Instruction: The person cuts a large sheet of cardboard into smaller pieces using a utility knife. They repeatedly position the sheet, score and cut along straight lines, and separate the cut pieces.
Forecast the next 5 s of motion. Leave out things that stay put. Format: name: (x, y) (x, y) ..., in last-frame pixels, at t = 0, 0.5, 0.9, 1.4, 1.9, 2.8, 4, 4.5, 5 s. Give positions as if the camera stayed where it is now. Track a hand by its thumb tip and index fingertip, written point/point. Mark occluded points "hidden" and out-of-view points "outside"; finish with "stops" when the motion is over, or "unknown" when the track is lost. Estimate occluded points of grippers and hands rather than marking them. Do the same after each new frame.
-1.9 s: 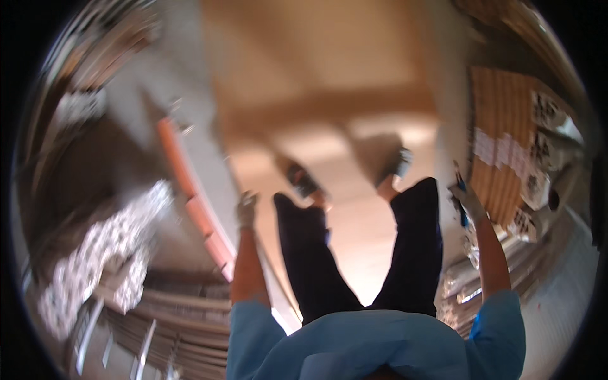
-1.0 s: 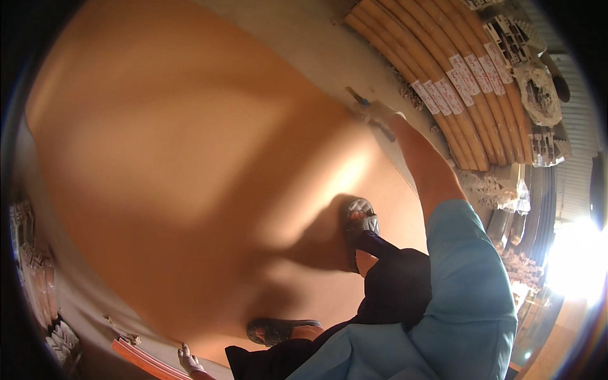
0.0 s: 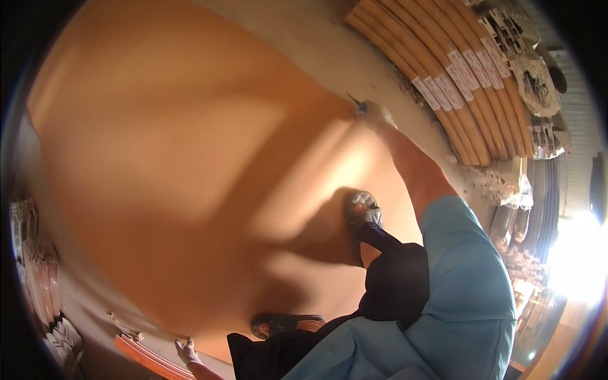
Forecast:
blue utility knife: (363, 107) (335, 138) (314, 147) (341, 120) (195, 300) (191, 336) (277, 224) (329, 156) (407, 70)
long brown cardboard sheet: (219, 171) (206, 168) (207, 166) (219, 234) (196, 253) (198, 252) (186, 219) (202, 168) (212, 165)
left hand: (189, 338)/(176, 340) (192, 334)/(179, 336) (191, 332)/(180, 333) (194, 335)/(185, 336) (183, 329)/(183, 330) (182, 326)/(186, 328) (231, 258)/(223, 251) (231, 265)/(222, 256) (229, 267)/(220, 258)
right hand: (358, 113)/(364, 109) (328, 147)/(334, 131) (321, 160)/(321, 151) (305, 144)/(310, 139) (194, 304)/(191, 297) (199, 331)/(196, 329) (264, 241)/(258, 240) (317, 175)/(303, 177) (394, 91)/(391, 90)

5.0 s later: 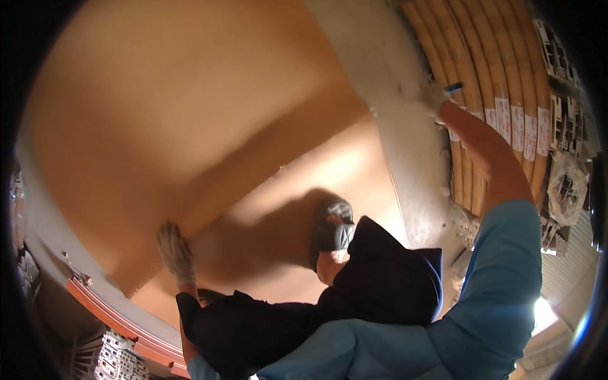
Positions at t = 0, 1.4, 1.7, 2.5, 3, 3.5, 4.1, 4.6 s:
blue utility knife: (447, 91) (445, 70) (420, 134) hidden hidden hidden outside outside
long brown cardboard sheet: (190, 119) (115, 188) (99, 159) hidden hidden hidden hidden hidden
left hand: (181, 238)/(174, 225) (110, 269)/(105, 259) (104, 268)/(96, 255) unknown
right hand: (422, 105)/(418, 102) (421, 4)/(415, 3) (413, 70)/(410, 51) unknown

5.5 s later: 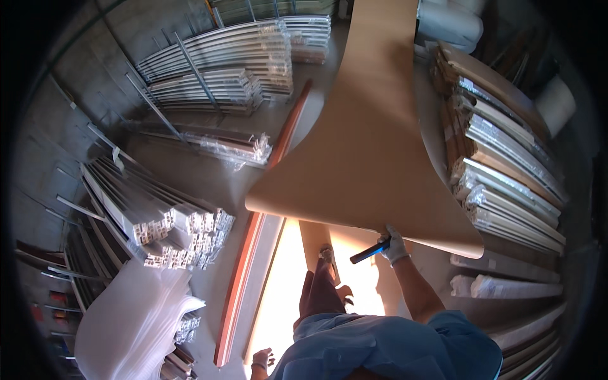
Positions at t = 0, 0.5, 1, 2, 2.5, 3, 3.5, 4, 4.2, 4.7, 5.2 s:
blue utility knife: (371, 252) (346, 331) (319, 371) outside outside outside outside outside outside outside outside
long brown cardboard sheet: (371, 133) (349, 213) (341, 273) (313, 373) (320, 360) (327, 347) (328, 349) (321, 341) (303, 345) (309, 347) (324, 352)
left hand: (270, 348)/(270, 348) (236, 345)/(237, 343) outside outside/(273, 377) (272, 367)/(274, 364) (267, 367)/(268, 363) (258, 360)/(262, 359) (263, 362)/(266, 360) (259, 363)/(261, 362) stops
right hand: (388, 223)/(391, 228) (366, 306)/(368, 310) (335, 354)/(338, 356) outside outside outside outside outside outside outside outside

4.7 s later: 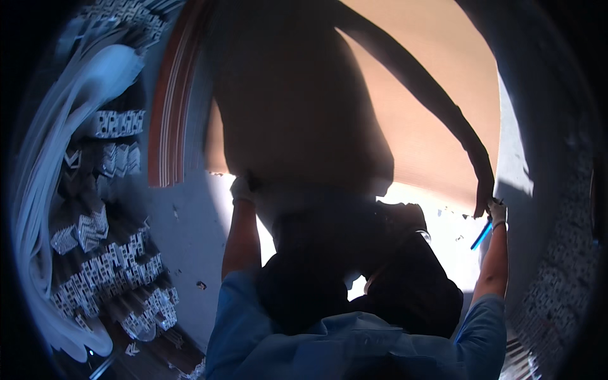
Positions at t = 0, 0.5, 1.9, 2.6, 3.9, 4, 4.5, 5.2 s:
blue utility knife: (484, 232) (494, 202) (540, 310) hidden hidden hidden hidden hidden
long brown cardboard sheet: (351, 95) (389, 96) outside stops
left hand: (247, 171)/(251, 171) (251, 176)/(246, 170) (191, 272)/(195, 277) (96, 79)/(105, 87) unknown
right hand: (487, 195)/(487, 199) (486, 203)/(488, 203) (551, 199)/(529, 231) unknown

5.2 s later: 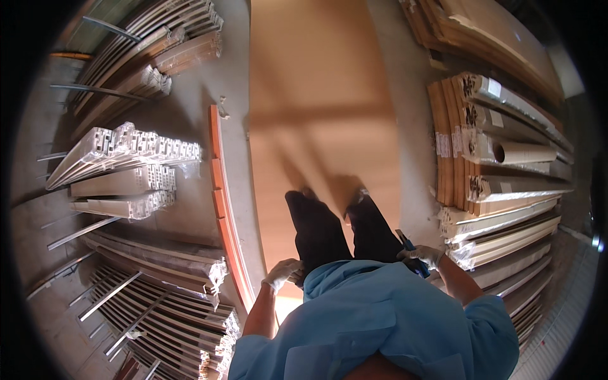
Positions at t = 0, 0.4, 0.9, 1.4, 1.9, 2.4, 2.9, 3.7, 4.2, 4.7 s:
blue utility knife: (412, 253) (410, 179) (409, 125) (406, 126) (405, 125) (409, 128) (409, 128) (407, 129) (362, 129) (374, 124)
long brown cardboard sheet: (321, 123) (321, 123) (321, 123) (324, 113) (322, 112) (322, 116) (322, 115) (322, 108) (320, 110) (322, 133)
left hand: (300, 262)/(303, 268) (266, 199)/(265, 201) (245, 143)/(234, 146) (241, 136)/(238, 139) (239, 136)/(233, 142) (242, 137)/(239, 140) (244, 138)/(238, 142) (247, 143)/(237, 144) (249, 143)/(239, 144) (255, 144)/(245, 144)
right hand: (404, 253)/(400, 257) (402, 177)/(403, 181) (404, 124)/(405, 126) (401, 121)/(403, 128) (399, 121)/(403, 128) (407, 129)/(406, 125) (403, 124)/(406, 131) (402, 130)/(405, 134) (362, 132)/(366, 131) (368, 129)/(368, 125)

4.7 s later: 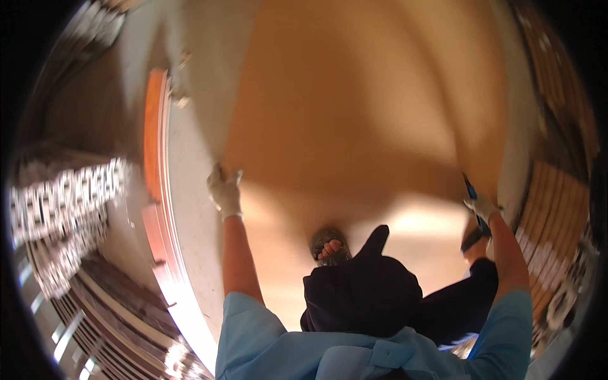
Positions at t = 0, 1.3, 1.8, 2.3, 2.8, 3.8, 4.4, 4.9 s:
blue utility knife: (476, 202) (259, 164) (254, 167) (238, 169) (265, 173) (444, 203) (482, 210) (502, 218)
long brown cardboard sheet: (361, 152) (342, 121) (343, 122) (346, 118) (354, 123) (399, 110) (411, 106) (413, 113)
left hand: (238, 171)/(218, 165) (239, 171)/(224, 162) (234, 167)/(224, 161) (236, 169)/(222, 160) (233, 170)/(214, 159) (380, 182)/(381, 169) (375, 180)/(376, 168) (371, 181)/(372, 167)
right hand: (463, 204)/(463, 195) (265, 174)/(261, 157) (269, 175)/(257, 158) (259, 175)/(241, 165) (302, 180)/(276, 167) (417, 200)/(419, 198) (457, 205)/(455, 205) (483, 213)/(479, 210)

